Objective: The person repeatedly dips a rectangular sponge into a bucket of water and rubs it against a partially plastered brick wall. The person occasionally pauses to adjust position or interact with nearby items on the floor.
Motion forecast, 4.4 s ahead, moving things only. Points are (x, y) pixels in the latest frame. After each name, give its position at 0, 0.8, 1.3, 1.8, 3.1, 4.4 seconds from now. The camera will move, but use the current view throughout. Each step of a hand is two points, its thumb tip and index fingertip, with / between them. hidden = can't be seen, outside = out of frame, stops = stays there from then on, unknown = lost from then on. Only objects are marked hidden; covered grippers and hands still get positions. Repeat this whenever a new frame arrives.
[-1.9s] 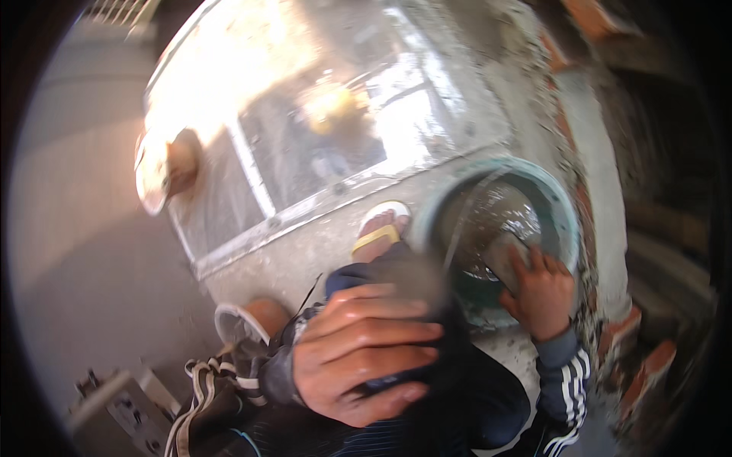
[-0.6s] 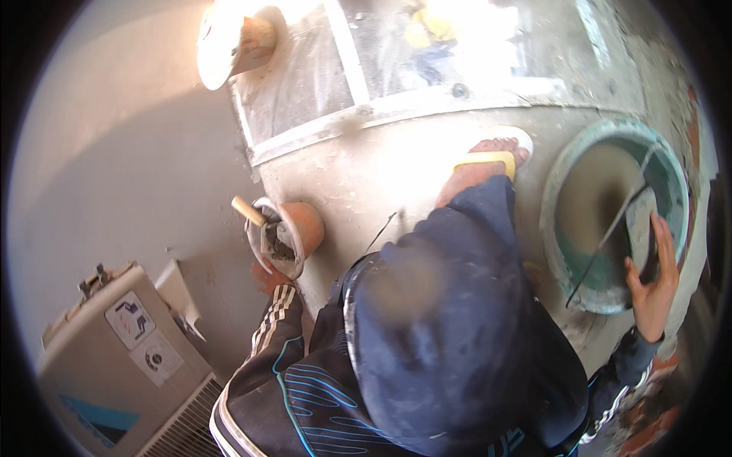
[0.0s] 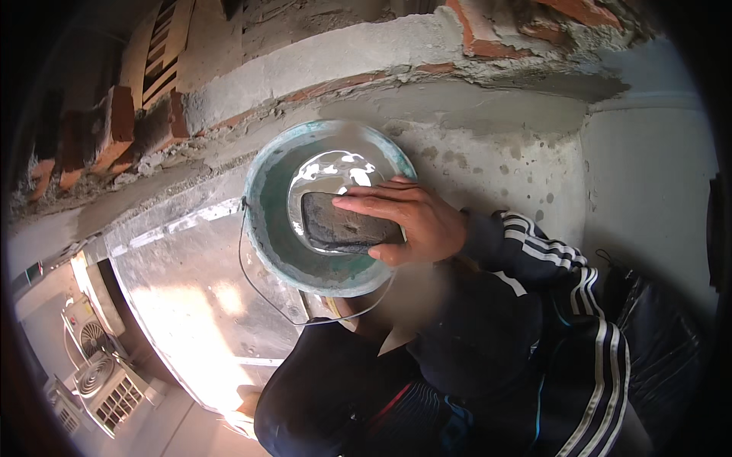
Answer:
rectangular gray sponge: (347, 221) (479, 153) (471, 109) (493, 114) (416, 118) (433, 118)
left hand: (308, 361)/(290, 360) (227, 305)/(237, 287) (259, 280)/(271, 268) (291, 259)/(292, 244) outside (338, 446)/(391, 405)
right hand: (381, 249)/(346, 204) (491, 150)/(490, 146) (473, 88)/(497, 113) (498, 95)/(503, 109) (414, 101)/(420, 101) (444, 122)/(453, 117)

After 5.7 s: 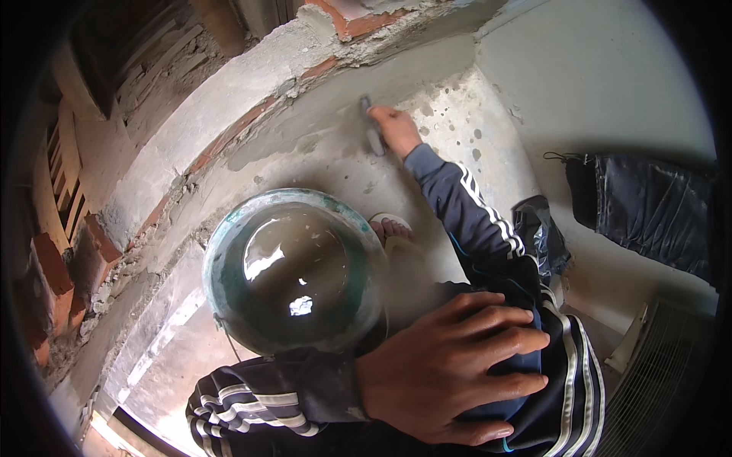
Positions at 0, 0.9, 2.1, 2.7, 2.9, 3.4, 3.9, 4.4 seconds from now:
rectangular gray sponge: (372, 126) (451, 81) (391, 91) (379, 92) (356, 110) (282, 264) (284, 259) (284, 293)
left hand: (500, 430)/(536, 383) (505, 425)/(537, 380) (497, 429)/(529, 389) (493, 434)/(518, 401) (500, 428)/(516, 397) (530, 449)/(530, 425) (516, 429)/(523, 414) (512, 432)/(527, 412)
right hand: (378, 108)/(376, 110) (451, 66)/(448, 72) (387, 79)/(399, 77) (376, 87)/(389, 81) (355, 107)/(367, 90) (321, 266)/(258, 239) (301, 256)/(271, 252) (298, 295)/(280, 291)

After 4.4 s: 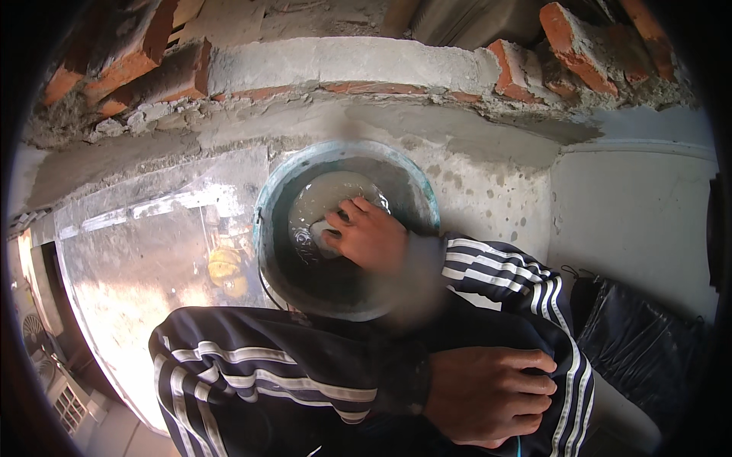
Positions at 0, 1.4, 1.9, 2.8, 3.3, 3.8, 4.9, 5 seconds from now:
rectangular gray sponge: (327, 238) (337, 238) (491, 161) (483, 146) (434, 145) (438, 128) (468, 130) (482, 135)
left hand: (501, 440)/(525, 416) (507, 429)/(530, 411) (505, 421)/(534, 404) (497, 418)/(522, 404) (495, 425)/(523, 404) (512, 417)/(529, 399) (534, 402)/(552, 383) (534, 404)/(551, 385)
right hand: (338, 247)/(324, 234) (351, 255)/(322, 235) (508, 148)/(493, 144) (490, 125)/(488, 133) (431, 136)/(441, 132) (446, 150)/(432, 129) (480, 148)/(466, 132) (488, 153)/(476, 136)

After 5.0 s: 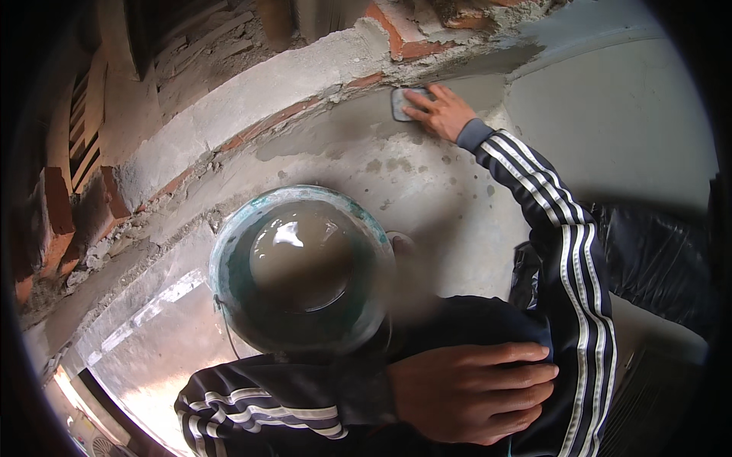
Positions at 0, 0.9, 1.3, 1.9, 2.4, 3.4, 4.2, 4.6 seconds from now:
rectangular gray sponge: (408, 104) (379, 132) (430, 107) (433, 106) (420, 101) (426, 100) (428, 101) (441, 101)
left hand: (520, 421)/(538, 398) (474, 444)/(498, 428) (463, 453)/(487, 436) (463, 452)/(489, 432) (467, 450)/(492, 429) (493, 441)/(510, 421) (499, 435)/(514, 415) (483, 441)/(505, 421)
right hand: (423, 119)/(403, 108) (372, 107)/(375, 115) (428, 83)/(429, 86) (434, 89)/(440, 89) (417, 115)/(419, 94) (422, 114)/(426, 95) (426, 113)/(427, 95) (452, 87)/(452, 86)

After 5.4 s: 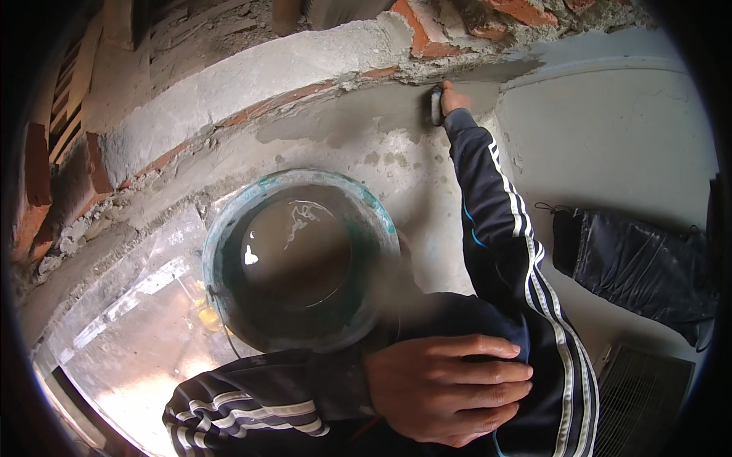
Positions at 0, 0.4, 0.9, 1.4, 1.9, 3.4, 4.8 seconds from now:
rectangular gray sponge: (437, 106) (436, 114) (434, 98) (436, 102) (430, 100) (437, 114) (421, 96)
left hand: (487, 427)/(509, 407) (497, 426)/(515, 406) (514, 415)/(526, 398) (524, 405)/(537, 382) (542, 395)/(553, 371) (520, 424)/(532, 405) (516, 415)/(529, 403)
right hand: (445, 84)/(445, 94) (431, 97)/(434, 97) (429, 109)/(432, 90) (434, 111)/(434, 94) (434, 109)/(434, 93) (438, 93)/(437, 104) (415, 95)/(435, 95)

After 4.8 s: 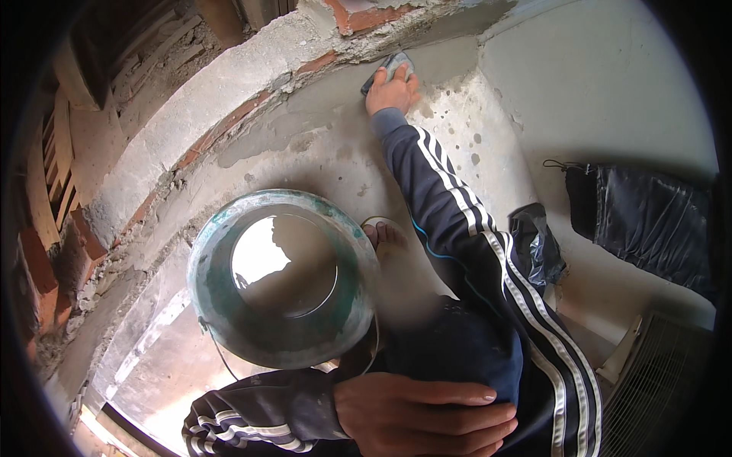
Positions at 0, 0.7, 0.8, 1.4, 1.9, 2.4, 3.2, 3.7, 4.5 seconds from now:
rectangular gray sponge: (388, 72) (407, 75) (388, 78) (421, 73) (380, 155) (423, 77) (417, 93) (355, 119) (431, 83)
left hand: (476, 454)/(498, 440) outside/(494, 454) outside outside outside/(491, 453) outside/(507, 442) outside/(501, 454) outside/(497, 454) (484, 456)/(503, 446)
right hand: (380, 74)/(404, 68) (409, 53)/(409, 59) (391, 55)/(400, 63) (418, 53)/(416, 53) (366, 123)/(361, 118) (423, 57)/(422, 65) (420, 71)/(421, 78) (373, 110)/(358, 112) (429, 82)/(441, 79)

